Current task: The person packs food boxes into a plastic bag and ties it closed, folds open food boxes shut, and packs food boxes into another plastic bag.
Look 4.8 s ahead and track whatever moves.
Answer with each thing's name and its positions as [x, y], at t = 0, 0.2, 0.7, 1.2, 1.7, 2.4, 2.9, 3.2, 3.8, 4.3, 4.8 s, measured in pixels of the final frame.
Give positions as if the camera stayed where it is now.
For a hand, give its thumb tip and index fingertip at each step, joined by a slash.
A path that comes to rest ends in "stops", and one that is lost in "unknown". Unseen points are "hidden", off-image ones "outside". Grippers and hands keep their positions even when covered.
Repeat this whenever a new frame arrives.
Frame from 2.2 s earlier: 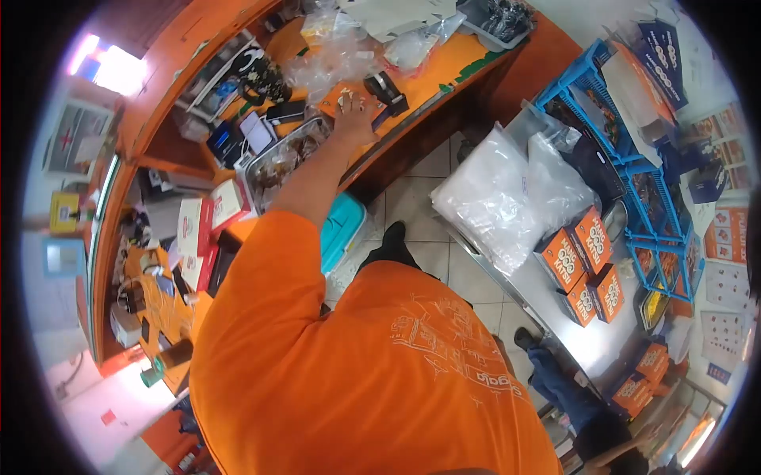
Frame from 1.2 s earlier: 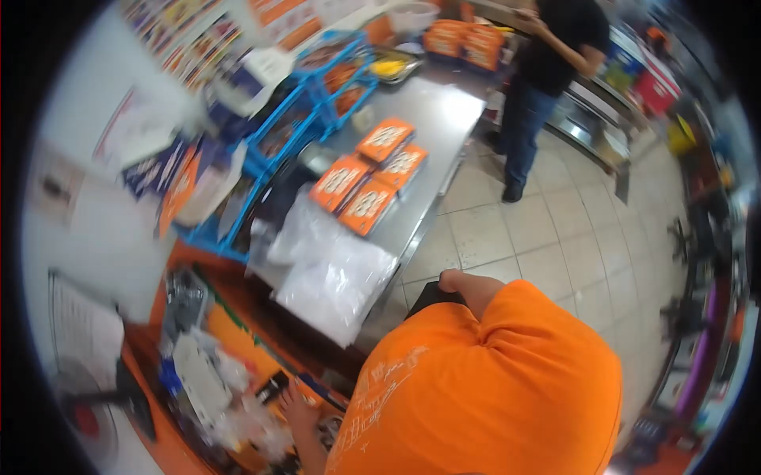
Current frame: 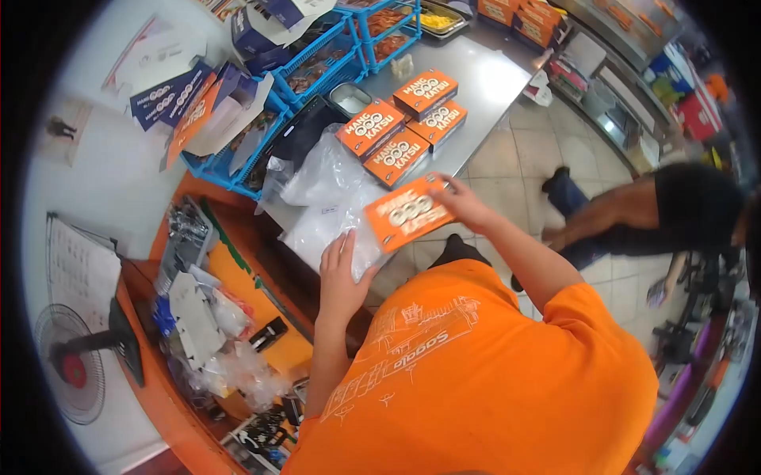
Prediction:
orange Mang Katsu food box: [410, 211] [472, 134] [491, 79] [467, 66] [474, 68] stops
left hand: [376, 268]/[353, 232] [368, 298]/[353, 282] [438, 338]/[433, 343] [469, 322]/[466, 322] [477, 303]/[479, 307] [447, 293]/[449, 298] [437, 292]/[433, 297] [472, 104]/[472, 116] [486, 70]/[473, 57] [486, 77]/[474, 59] [484, 77]/[467, 59]
right hand: [431, 191]/[432, 178] [496, 118]/[503, 117] [504, 68]/[510, 75] [480, 58]/[477, 68] [471, 29]/[467, 26] [442, 110]/[423, 97] [455, 84]/[444, 66] [488, 78]/[476, 71] [504, 68]/[493, 61] [496, 70]/[497, 75] [489, 70]/[486, 78]

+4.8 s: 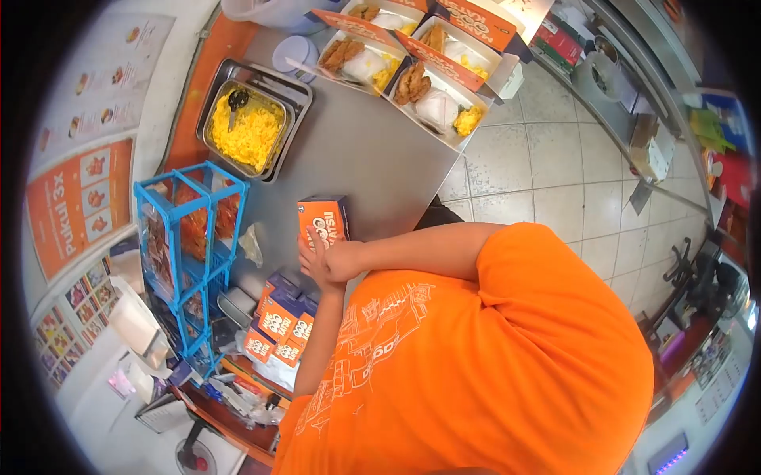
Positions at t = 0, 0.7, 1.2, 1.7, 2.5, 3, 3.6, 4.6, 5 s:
orange Mang Katsu food box: [322, 223] [334, 227] [336, 219] [309, 186] hidden hidden hidden [314, 176] [314, 176]
orange Mang Katsu food box: [278, 316] [278, 316] [278, 316] [278, 316] [273, 311] [272, 308] [273, 314] [327, 304] [320, 300]
left hand: [339, 243]/[309, 226] [319, 249]/[301, 232] [293, 254]/[307, 240] [243, 287]/[240, 277] [415, 347]/[419, 343] [382, 343]/[388, 339] [402, 342]/[406, 339] [348, 332]/[338, 332] [339, 299]/[325, 302]
right hand: [329, 275]/[334, 270] [346, 225]/[351, 220] [354, 213]/[363, 209] [317, 210]/[309, 194] [295, 307]/[259, 309] [290, 304]/[256, 309] [292, 311]/[257, 312] [344, 290]/[325, 302] [349, 277]/[332, 288]

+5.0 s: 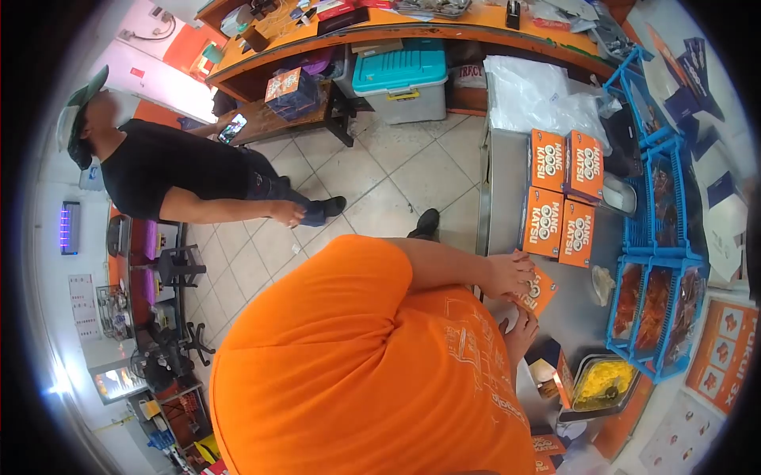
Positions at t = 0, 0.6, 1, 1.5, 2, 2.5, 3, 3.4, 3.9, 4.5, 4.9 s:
left hand: [512, 301]/[526, 293] [510, 299]/[529, 291] [507, 296]/[525, 290] [509, 293]/[527, 285] [500, 295]/[530, 290] [525, 267]/[539, 267] [528, 263]/[509, 256] [509, 275]/[501, 260] [517, 273]/[509, 262] [521, 277]/[513, 261] [500, 283]/[513, 258]
right hand: [507, 323]/[521, 306] [511, 319]/[524, 309] [503, 305]/[508, 298] [513, 298]/[503, 300] [490, 315]/[485, 316] [515, 309]/[512, 305] [580, 308]/[584, 306] [542, 295]/[549, 294] [534, 314]/[533, 321] [527, 317]/[535, 318] [515, 321]/[539, 321]

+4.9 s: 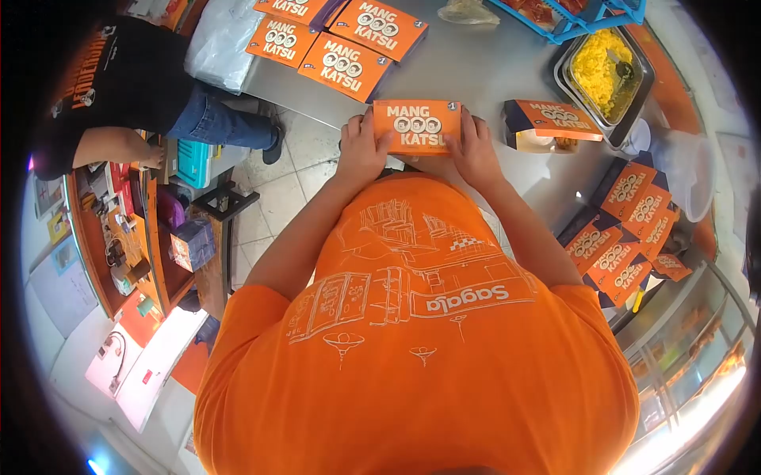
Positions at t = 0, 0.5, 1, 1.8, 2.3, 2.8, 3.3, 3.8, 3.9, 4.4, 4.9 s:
orange Mang Katsu food box: [416, 126] [416, 127] [417, 129] [425, 118] [422, 120] [428, 118] [464, 51] stops
left hand: [391, 138]/[371, 112] [388, 153]/[407, 126] [396, 159]/[408, 128] [416, 150]/[418, 117] [414, 152]/[419, 121] [415, 149]/[426, 117] [440, 63]/[463, 43] [533, 138]/[544, 113] [542, 169]/[555, 156] [529, 160]/[525, 149] [539, 154]/[532, 148]
right hand: [444, 139]/[464, 108] [441, 157]/[428, 130] [442, 160]/[425, 135] [427, 143]/[424, 127] [428, 136]/[442, 93] [455, 141]/[469, 116] [577, 152]/[591, 148] [560, 148]/[547, 165] [554, 138]/[537, 159] [537, 154]/[531, 157] [536, 148]/[530, 146]

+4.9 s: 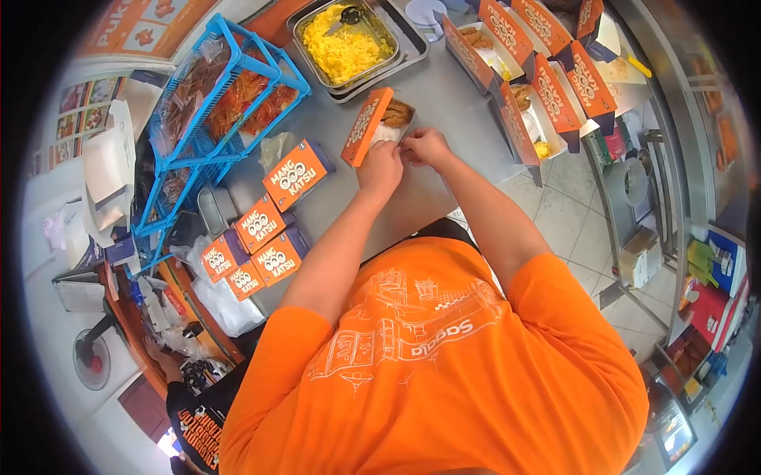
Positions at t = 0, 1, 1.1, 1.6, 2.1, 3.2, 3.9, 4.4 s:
orange Mang Katsu food box: [377, 127] [380, 132] [379, 134] [393, 114] stops
orange Mang Katsu food box: [297, 173] [297, 173] [297, 173] [297, 173] [297, 173] [293, 169] [237, 228] [252, 230]
left hand: [398, 149]/[394, 151] [399, 153]/[395, 155] [399, 155]/[395, 157] [440, 146]/[433, 124] [332, 265]/[339, 257] [315, 359]/[318, 356] [311, 344]/[313, 342] [245, 313]/[244, 310]
right hand: [405, 140]/[404, 144] [405, 141]/[407, 148] [411, 142]/[415, 147] [500, 209]/[498, 209] [491, 185]/[488, 187] [305, 182]/[272, 165] [255, 236]/[213, 231] [230, 306]/[221, 289]

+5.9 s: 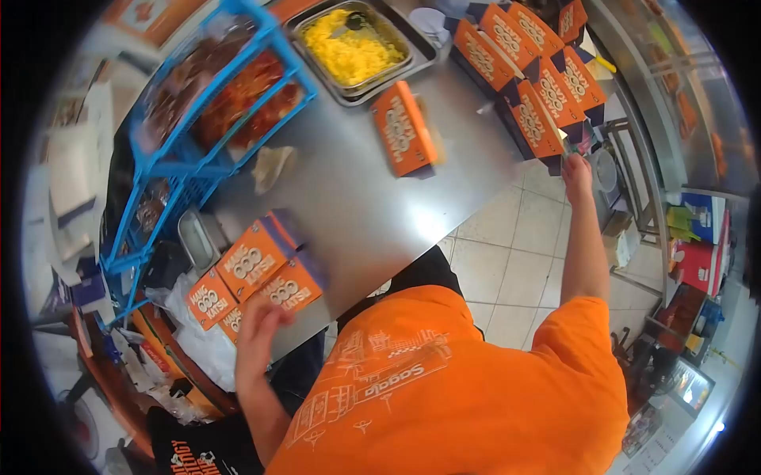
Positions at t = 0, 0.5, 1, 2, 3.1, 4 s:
orange Mang Katsu food box: [537, 121] [508, 139] [495, 138] [402, 192] [388, 192] [394, 201]
left hand: [273, 314]/[276, 305] [412, 157]/[398, 148] [490, 173]/[472, 169] [430, 220]/[429, 218] [413, 216]/[410, 217] [385, 220]/[363, 207]
right hand: [571, 157]/[572, 157] [514, 166]/[527, 164] [509, 153]/[518, 143] [433, 211]/[432, 213] [449, 229]/[455, 234] [416, 196]/[414, 173]

